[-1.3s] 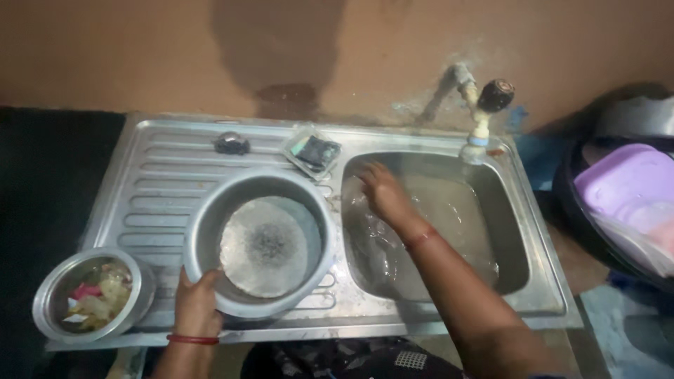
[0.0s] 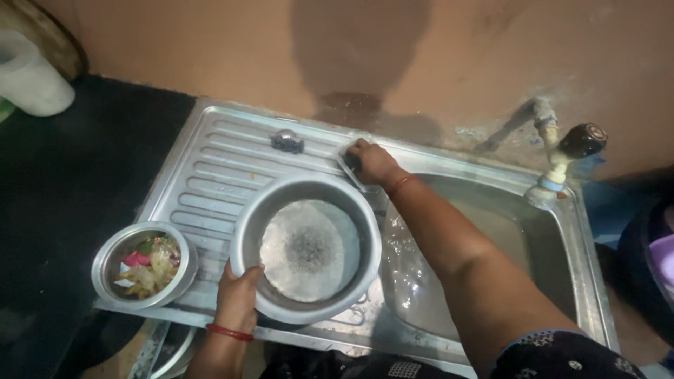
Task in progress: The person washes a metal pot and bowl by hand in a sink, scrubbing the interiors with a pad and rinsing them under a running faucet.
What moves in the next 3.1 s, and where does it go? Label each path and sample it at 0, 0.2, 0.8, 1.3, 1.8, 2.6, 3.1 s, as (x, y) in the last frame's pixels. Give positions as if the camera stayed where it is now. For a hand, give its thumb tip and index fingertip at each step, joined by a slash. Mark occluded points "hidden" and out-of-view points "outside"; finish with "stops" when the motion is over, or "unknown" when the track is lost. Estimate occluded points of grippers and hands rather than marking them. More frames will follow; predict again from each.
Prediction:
dark scrubbing pad: (353, 161) (358, 161) (362, 173) (374, 146) (316, 266) stops
left hand: (261, 267)/(253, 250) (260, 267)/(252, 250) (260, 266)/(253, 248) (259, 266)/(247, 245) (224, 245)/(215, 228) (396, 194)/(396, 177) (530, 175)/(527, 143)
right hand: (356, 172)/(348, 156) (356, 162)/(357, 158) (360, 176)/(362, 178) (377, 144)/(381, 140) (329, 207)/(326, 192) (526, 205)/(520, 198) (555, 217)/(534, 224)

